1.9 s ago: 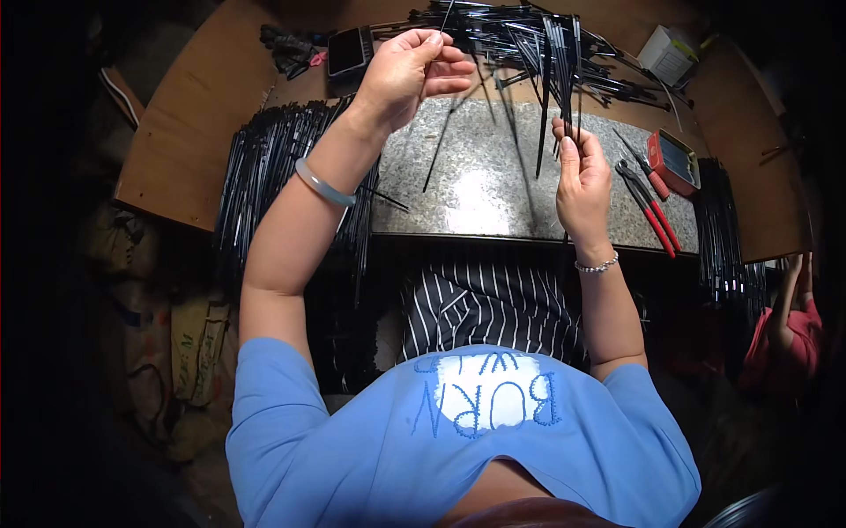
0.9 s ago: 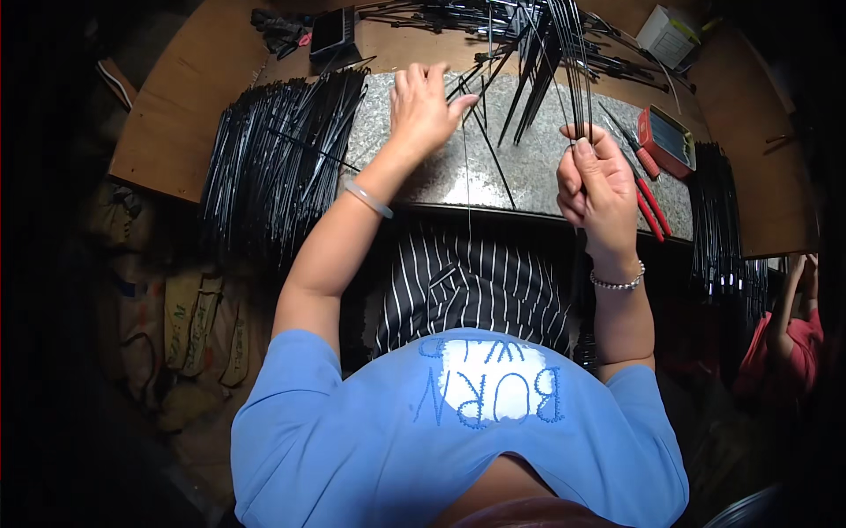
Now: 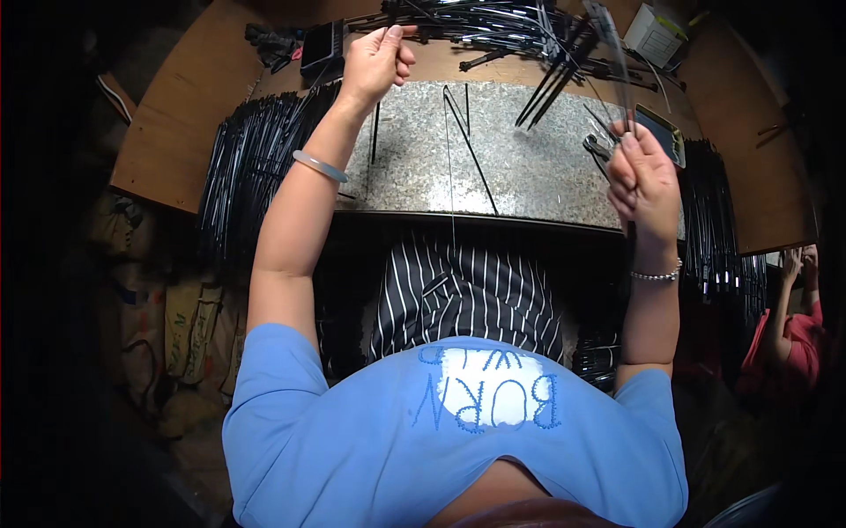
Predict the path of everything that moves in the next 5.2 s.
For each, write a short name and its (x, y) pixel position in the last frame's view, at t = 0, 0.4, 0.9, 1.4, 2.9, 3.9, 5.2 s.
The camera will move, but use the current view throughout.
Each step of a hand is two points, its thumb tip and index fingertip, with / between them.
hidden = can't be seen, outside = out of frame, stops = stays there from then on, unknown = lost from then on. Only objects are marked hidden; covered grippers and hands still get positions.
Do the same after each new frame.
bundle of black umbrella ribs: (621, 92) (631, 104) (599, 102) (596, 104) (584, 129) (575, 115) (523, 175)
single black umbrella rib: (472, 152) (472, 152) (495, 163) (404, 128) (353, 132) stops
left hand: (405, 31)/(420, 38) (327, 26)/(357, 29) (504, 111)/(509, 117) (416, 79)/(423, 83) (546, 73)/(530, 23) (502, 64)/(522, 59) (531, 185)/(563, 186)
right hand: (620, 137)/(601, 125) (641, 161)/(624, 148) (601, 151)/(585, 140) (595, 157)/(580, 145) (593, 180)/(566, 159) (617, 184)/(578, 160) (522, 174)/(518, 168)

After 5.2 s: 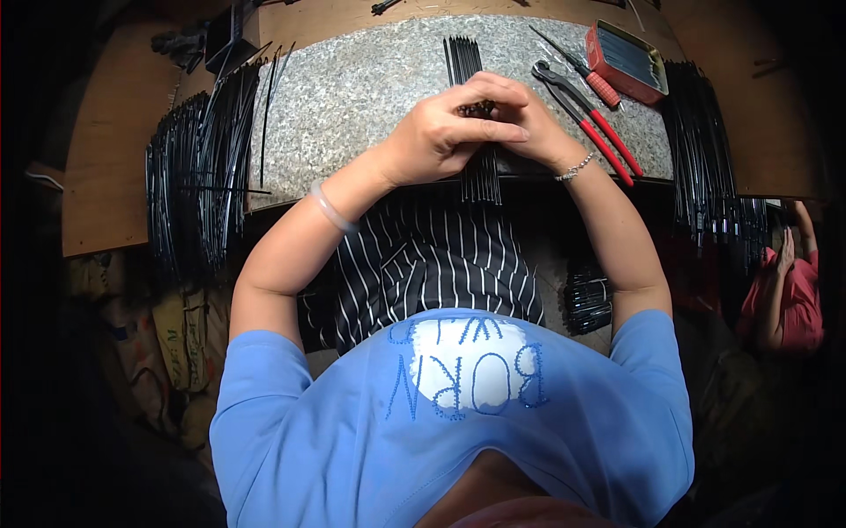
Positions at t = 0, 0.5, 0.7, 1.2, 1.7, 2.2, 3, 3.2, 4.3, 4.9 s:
bundle of black umbrella ribs: (473, 119) (475, 121) (472, 120) (476, 123) (476, 124) (472, 126) (468, 125) (460, 131) (468, 129) (470, 131)
single black umbrella rib: hidden hidden hidden (488, 114) (686, 106) (387, 33) hidden hidden hidden hidden
left hand: (482, 131)/(520, 129) (483, 133)/(526, 133) (476, 132)/(517, 129) (482, 130)/(517, 130) (487, 133)/(530, 137) (496, 141)/(538, 144) (486, 129)/(535, 131) (475, 137)/(521, 139) (484, 137)/(524, 139) (485, 144)/(519, 145)
right hand: (475, 116)/(469, 110) (488, 124)/(473, 102) (516, 133)/(511, 113) (501, 210)/(503, 203) (729, 184)/(722, 168) outside (629, 49)/(631, 43) (568, 109)/(559, 93) (531, 134)/(524, 128) (528, 136)/(513, 124)

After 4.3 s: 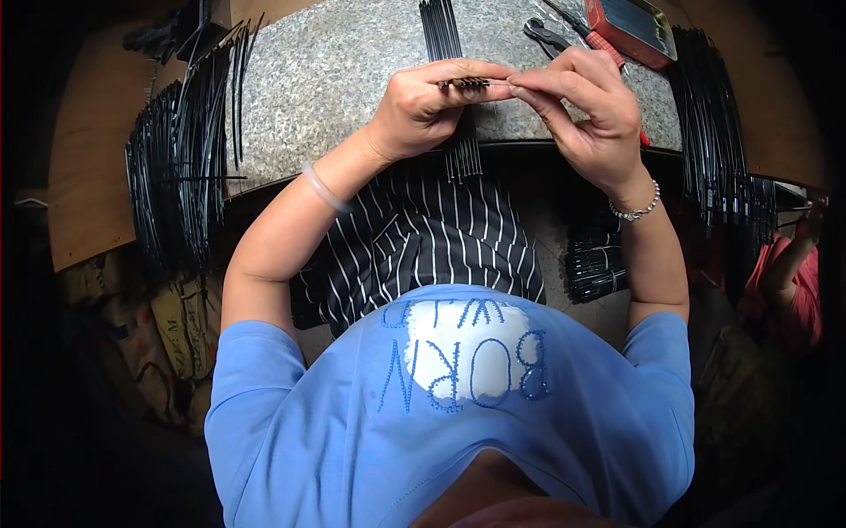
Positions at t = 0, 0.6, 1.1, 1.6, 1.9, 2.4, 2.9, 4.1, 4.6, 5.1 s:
bundle of black umbrella ribs: (453, 90) (457, 92) (456, 91) (456, 91) (457, 90) (456, 91) (456, 90) (463, 100) (435, 101) (457, 104)
thin silver wire: (500, 83) (487, 90) (482, 88) (486, 86) (477, 85) (470, 85) (461, 86) (468, 160) (422, 101) (446, 118)
left hand: (472, 98)/(518, 99) (474, 105)/(513, 105) (470, 107)/(507, 105) (469, 106)/(505, 101) (470, 107)/(506, 102) (480, 108)/(507, 105) (476, 111)/(504, 103) (477, 133)/(493, 114) (433, 108)/(464, 85) (451, 110)/(486, 96)
right hand: (526, 92)/(517, 86) (522, 95)/(504, 82) (516, 92)/(488, 81) (512, 96)/(485, 77) (516, 91)/(480, 75) (519, 104)/(480, 83) (508, 97)/(474, 79) (491, 150)/(478, 135) (551, 148)/(543, 133) (456, 182)/(461, 178)

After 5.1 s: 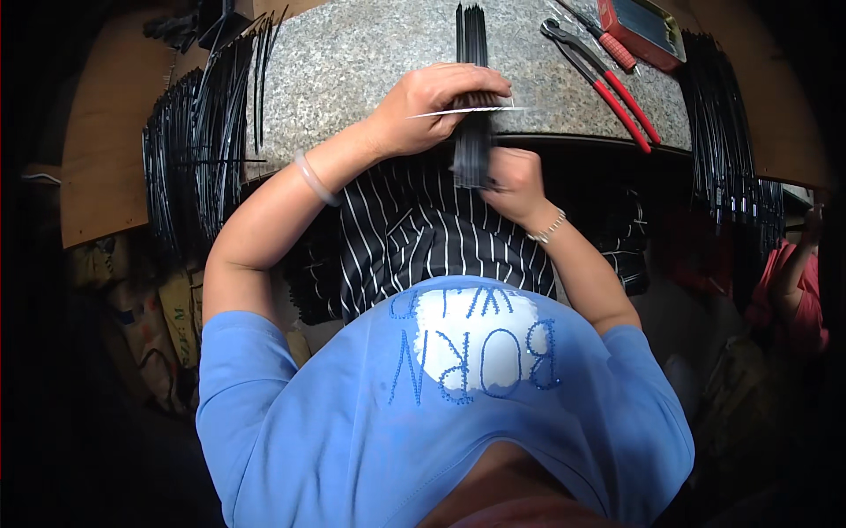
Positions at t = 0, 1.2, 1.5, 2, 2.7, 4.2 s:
bundle of black umbrella ribs: (473, 99) (488, 102) (491, 104) (486, 98) (488, 98) (480, 87)
thin silver wire: (463, 111) (485, 114) (492, 116) hidden hidden hidden
left hand: (467, 104)/(502, 91) (479, 111)/(514, 92) (483, 109)/(518, 92) (473, 109)/(509, 93) (467, 95)/(492, 77) (495, 103)/(549, 105)
right hand: (470, 177)/(475, 173) (551, 123)/(559, 96) (535, 124)/(527, 98) (649, 77)/(638, 56) (496, 104)/(484, 77) (635, 16)/(639, 16)

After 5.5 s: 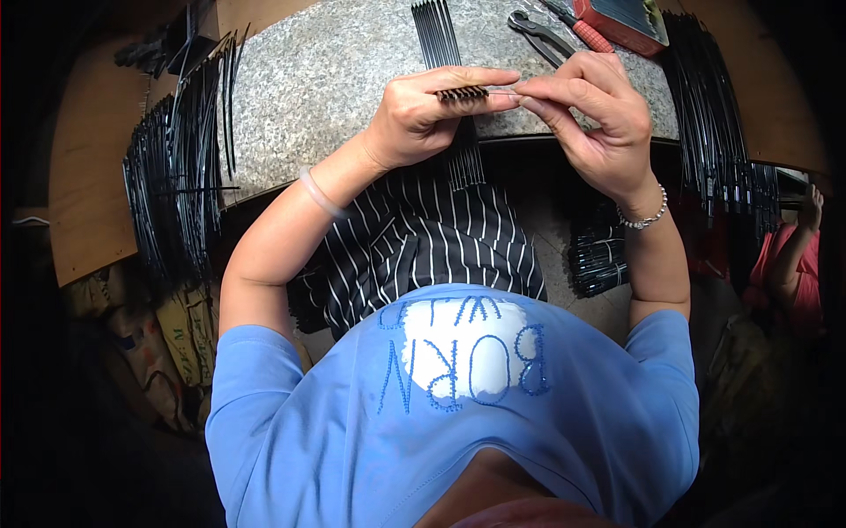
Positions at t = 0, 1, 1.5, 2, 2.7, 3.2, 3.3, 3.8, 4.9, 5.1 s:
bundle of black umbrella ribs: (451, 95) (452, 97) (452, 95) (452, 95) (452, 95) (451, 96) (453, 97) (450, 100) (391, 218) (385, 219)
thin silver wire: hidden (497, 105) (491, 103) (483, 104) (468, 96) (460, 101) (460, 101) (456, 162) (302, 324) (302, 323)
left hand: (468, 108)/(519, 109) (464, 119)/(517, 118) (466, 118)/(517, 117) (466, 117)/(514, 118) (475, 107)/(504, 106) (474, 112)/(500, 109) (474, 115)/(498, 112) (467, 150)/(483, 105) (397, 303)/(422, 230) (386, 299)/(409, 229)

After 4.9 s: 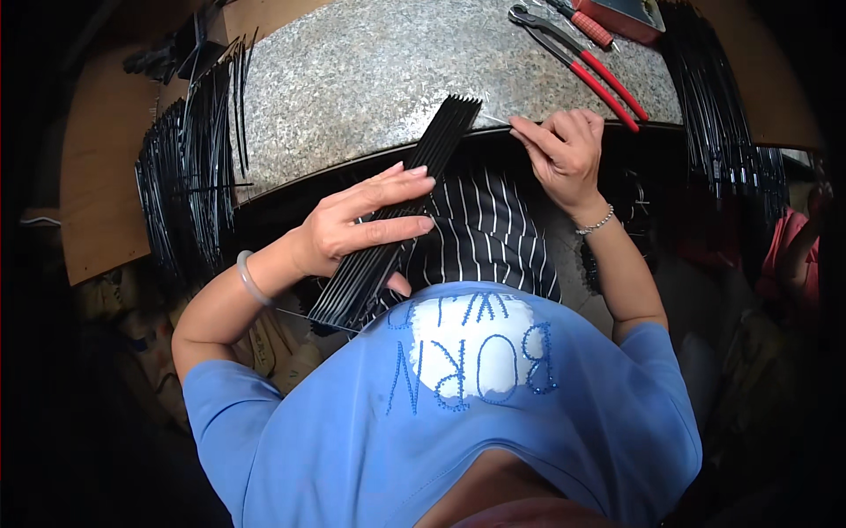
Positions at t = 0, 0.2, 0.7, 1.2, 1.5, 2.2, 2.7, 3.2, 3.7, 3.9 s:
bundle of black umbrella ribs: (399, 211) (393, 213) (394, 218) (399, 229) (387, 228) (533, 111) (551, 114) (536, 112) (456, 98) (435, 89)
thin silver wire: (311, 318) (311, 317) (313, 319) (312, 325) (294, 317) (417, 256) (506, 214) hidden hidden hidden
thin silver wire: (494, 119) (493, 114) (489, 118) (477, 119) (484, 133) (498, 54) (508, 48) (464, 34) (385, 25) (357, 24)
black umbrella shaft with cap: hidden hidden hidden hidden hidden outside outside (277, 119) (313, 190) (312, 180)
left hand: (407, 297)/(430, 222) (396, 294)/(417, 222) (393, 297)/(420, 229) (398, 306)/(425, 243) (401, 296)/(422, 224) outside unknown
right hand: (525, 134)/(513, 120) (524, 133)/(511, 115) (516, 136)/(501, 117) (505, 138)/(486, 116) (519, 162)/(497, 117) (505, 141)/(489, 136) (523, 140)/(505, 128) (502, 161)/(478, 143) (423, 148)/(412, 144) (406, 139)/(402, 140)

